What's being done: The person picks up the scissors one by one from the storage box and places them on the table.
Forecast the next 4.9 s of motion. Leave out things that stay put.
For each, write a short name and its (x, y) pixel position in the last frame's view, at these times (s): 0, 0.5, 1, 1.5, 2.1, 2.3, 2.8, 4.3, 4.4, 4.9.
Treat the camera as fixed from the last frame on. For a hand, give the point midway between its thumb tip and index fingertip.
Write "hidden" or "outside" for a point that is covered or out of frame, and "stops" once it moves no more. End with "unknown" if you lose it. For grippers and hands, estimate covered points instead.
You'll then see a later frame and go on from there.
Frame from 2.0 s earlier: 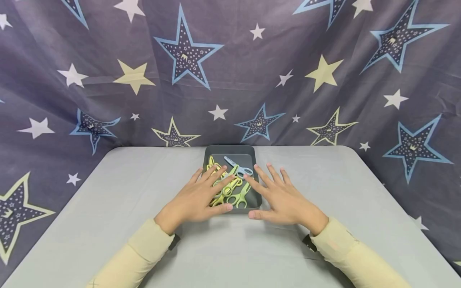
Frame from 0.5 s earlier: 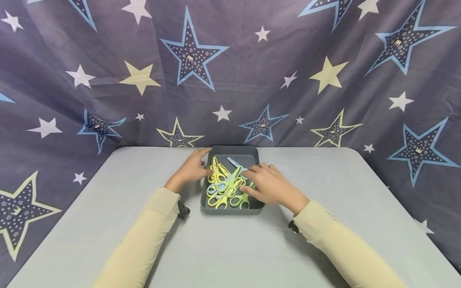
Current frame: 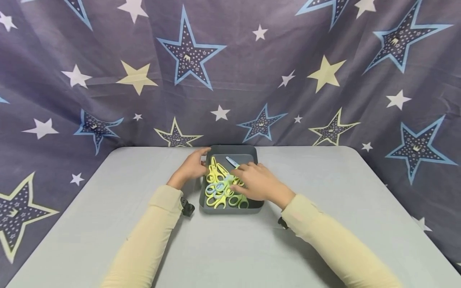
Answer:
green scissors: (229, 179) (229, 179) (228, 180) (229, 182) (227, 181) (230, 174) (227, 174) (227, 177) (227, 175) (228, 170)
right hand: (224, 180) (220, 182) (219, 182) (216, 184) (218, 187) (220, 187) (219, 188) (221, 190) (222, 188) (222, 183)

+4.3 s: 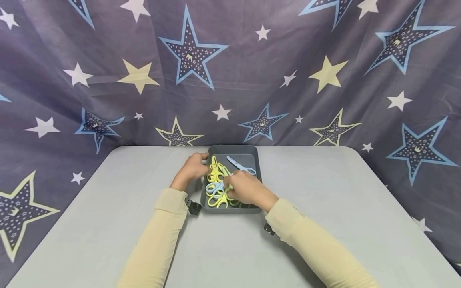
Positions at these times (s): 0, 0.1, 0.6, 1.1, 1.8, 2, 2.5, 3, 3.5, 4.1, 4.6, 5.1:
green scissors: (229, 177) (229, 175) (231, 170) (232, 166) (241, 161) (245, 157) (261, 152) (273, 150) (273, 156) (272, 160) stops
right hand: (222, 189) (223, 188) (223, 182) (226, 180) (235, 174) (239, 171) (253, 164) (264, 161) (264, 164) (262, 169) stops

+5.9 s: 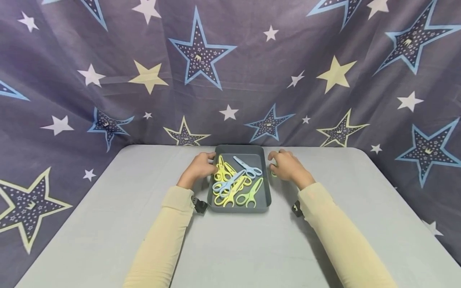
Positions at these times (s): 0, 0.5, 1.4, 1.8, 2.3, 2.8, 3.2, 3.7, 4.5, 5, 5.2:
light blue scissors: (248, 167) (248, 167) (248, 167) (242, 164) (239, 165) (237, 168) (238, 168) (237, 169) (241, 167) stops
right hand: (263, 161) (249, 161) (235, 170) (232, 174) (228, 175) (233, 173) (235, 173) (234, 175) (236, 177) stops

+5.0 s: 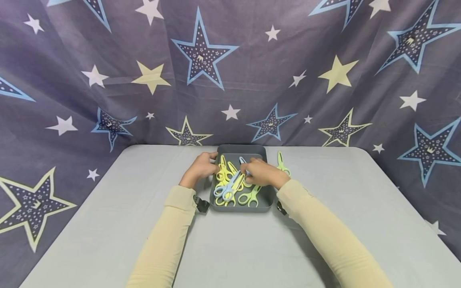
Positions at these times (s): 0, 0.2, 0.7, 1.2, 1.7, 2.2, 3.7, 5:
light blue scissors: (245, 166) (246, 165) (249, 161) (252, 160) (263, 156) (277, 153) (295, 159) (296, 163)
right hand: (240, 177) (241, 177) (244, 173) (249, 173) (258, 168) (269, 165) (286, 167) (287, 167)

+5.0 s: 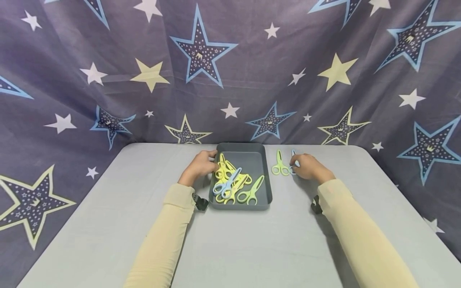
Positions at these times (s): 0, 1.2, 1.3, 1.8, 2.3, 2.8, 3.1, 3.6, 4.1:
light blue scissors: (228, 183) (228, 183) (228, 183) (228, 183) (228, 183) (225, 186) (228, 183) (232, 181) (236, 178)
right hand: (286, 166) (269, 160) (267, 160) (250, 165) (234, 173) (222, 188) (222, 192) (225, 191) (230, 188)

